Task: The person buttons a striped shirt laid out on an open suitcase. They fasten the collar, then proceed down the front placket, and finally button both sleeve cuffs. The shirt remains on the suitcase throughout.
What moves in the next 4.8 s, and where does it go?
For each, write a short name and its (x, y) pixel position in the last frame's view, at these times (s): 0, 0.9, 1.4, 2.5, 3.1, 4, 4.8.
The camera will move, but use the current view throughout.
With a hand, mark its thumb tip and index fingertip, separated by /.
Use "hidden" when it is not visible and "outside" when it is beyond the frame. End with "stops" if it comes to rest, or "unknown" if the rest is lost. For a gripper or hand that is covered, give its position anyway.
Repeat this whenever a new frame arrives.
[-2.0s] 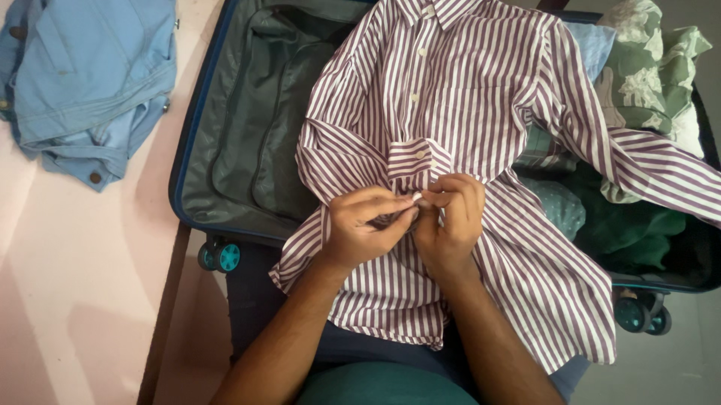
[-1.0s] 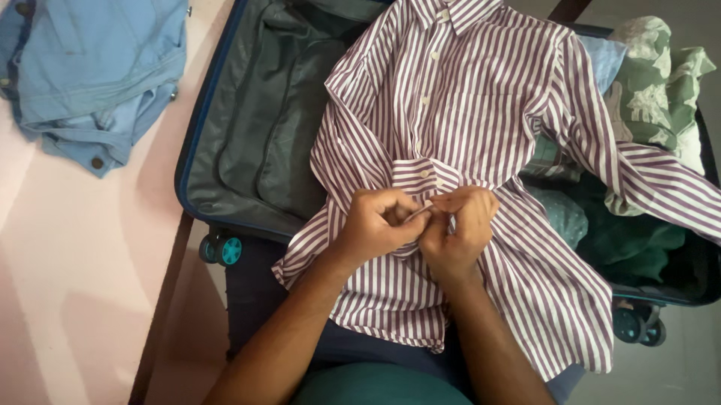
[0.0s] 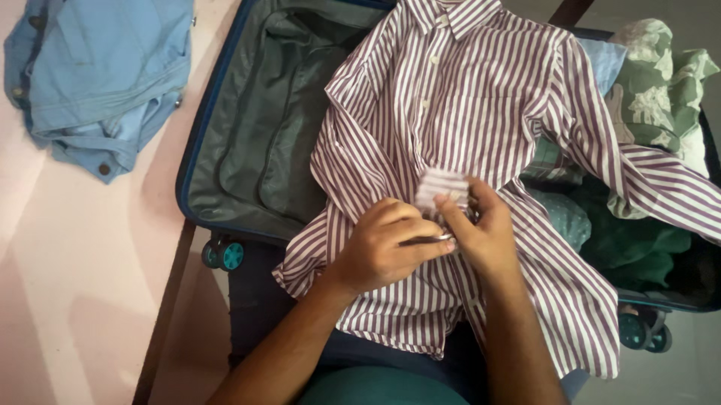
left hand: (443, 249)/(449, 247) (271, 119)/(261, 103) (268, 144)/(274, 118) (481, 289)/(463, 148) (404, 175)/(409, 171) (434, 200)/(406, 180) (351, 160)/(365, 180)
right hand: (448, 197)/(456, 178) (447, 248)/(443, 234) (622, 230)/(653, 215) (553, 140)/(553, 127) (430, 212)/(475, 152) (422, 201)/(468, 146) (425, 193)/(429, 177)

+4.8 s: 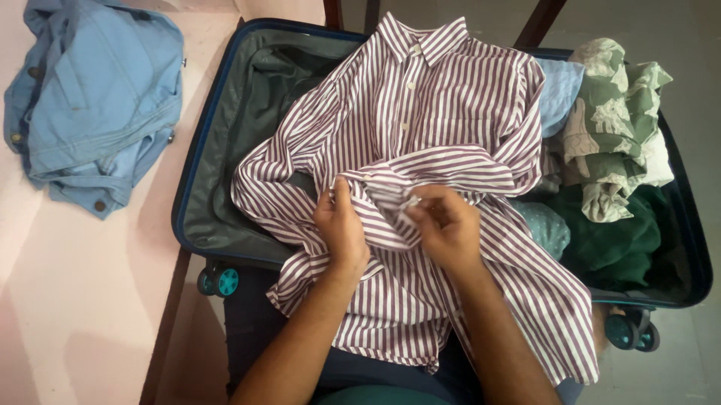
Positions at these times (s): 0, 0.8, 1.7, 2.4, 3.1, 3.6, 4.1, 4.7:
left hand: (339, 179)/(353, 196) (391, 200)/(384, 184) (422, 220)/(423, 211) (414, 206)/(408, 200) (401, 198)/(401, 191) (406, 199)/(406, 190) (412, 200)/(407, 192) (409, 204)/(411, 193)
right hand: (410, 207)/(413, 191) (484, 180)/(494, 171) (432, 205)/(427, 193) (427, 202)/(418, 197) (415, 198)/(420, 193) (419, 196)/(430, 191) (418, 199)/(424, 192) (416, 205)/(423, 182)

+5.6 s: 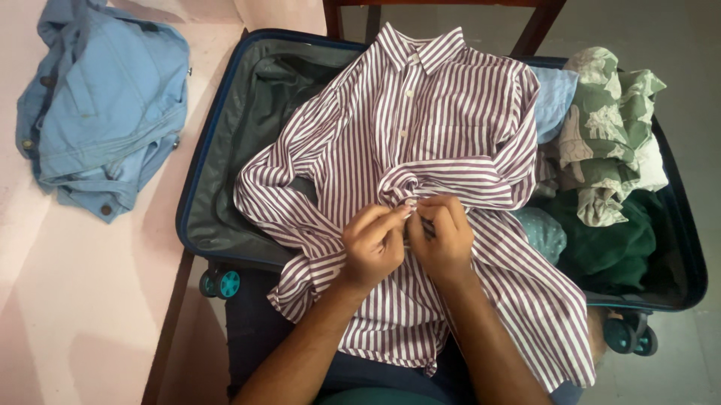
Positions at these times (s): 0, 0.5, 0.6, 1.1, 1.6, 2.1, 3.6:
left hand: (400, 213)/(408, 205) (404, 212)/(408, 196) (399, 211)/(405, 197) (411, 216)/(414, 193) (421, 231)/(420, 212) (345, 308)/(365, 277) (357, 255)/(376, 259)
right hand: (413, 211)/(420, 210) (417, 208)/(423, 201) (418, 211)/(416, 198) (421, 205)/(422, 197) (443, 205)/(443, 198) (685, 229)/(683, 227) (528, 355)/(553, 323)

